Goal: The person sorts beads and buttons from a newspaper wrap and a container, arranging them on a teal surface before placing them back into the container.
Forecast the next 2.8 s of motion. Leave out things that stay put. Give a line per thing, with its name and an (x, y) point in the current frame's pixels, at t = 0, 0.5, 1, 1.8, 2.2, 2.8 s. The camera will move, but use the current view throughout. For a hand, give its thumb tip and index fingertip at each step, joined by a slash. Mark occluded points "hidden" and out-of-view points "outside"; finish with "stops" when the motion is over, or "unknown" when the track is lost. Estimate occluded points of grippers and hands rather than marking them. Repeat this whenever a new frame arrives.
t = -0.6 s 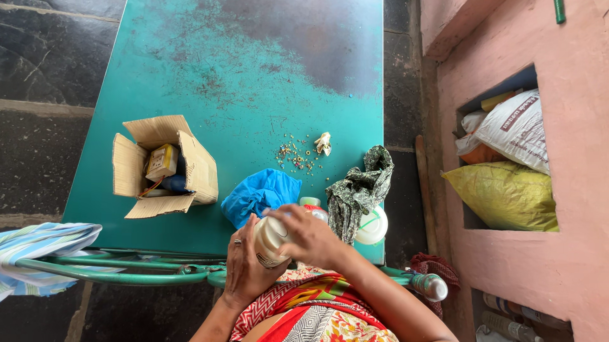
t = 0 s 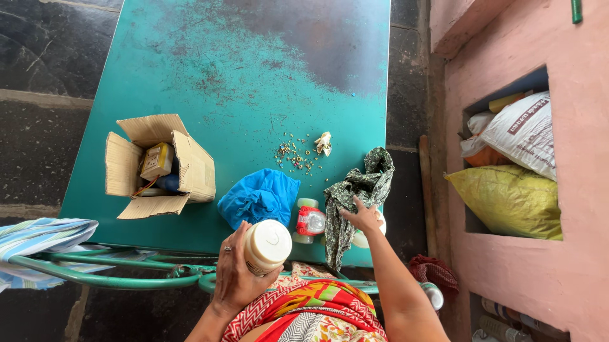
cream-lidded plastic jar: (267, 246) (267, 244) (274, 248) (300, 249) (296, 252) (287, 244)
dark green patterned cloth: (354, 195) (352, 192) (365, 207) (309, 277) (316, 269) (301, 269)
left hand: (280, 269)/(242, 223) (279, 265)/(241, 222) (283, 268)/(254, 225) (310, 275)/(283, 226) (310, 271)/(285, 232) (304, 260)/(273, 222)
right hand: (339, 212)/(355, 196) (352, 193)/(359, 183) (421, 213)/(429, 211) (316, 282)/(306, 272) (327, 239)/(314, 224) (319, 238)/(303, 227)

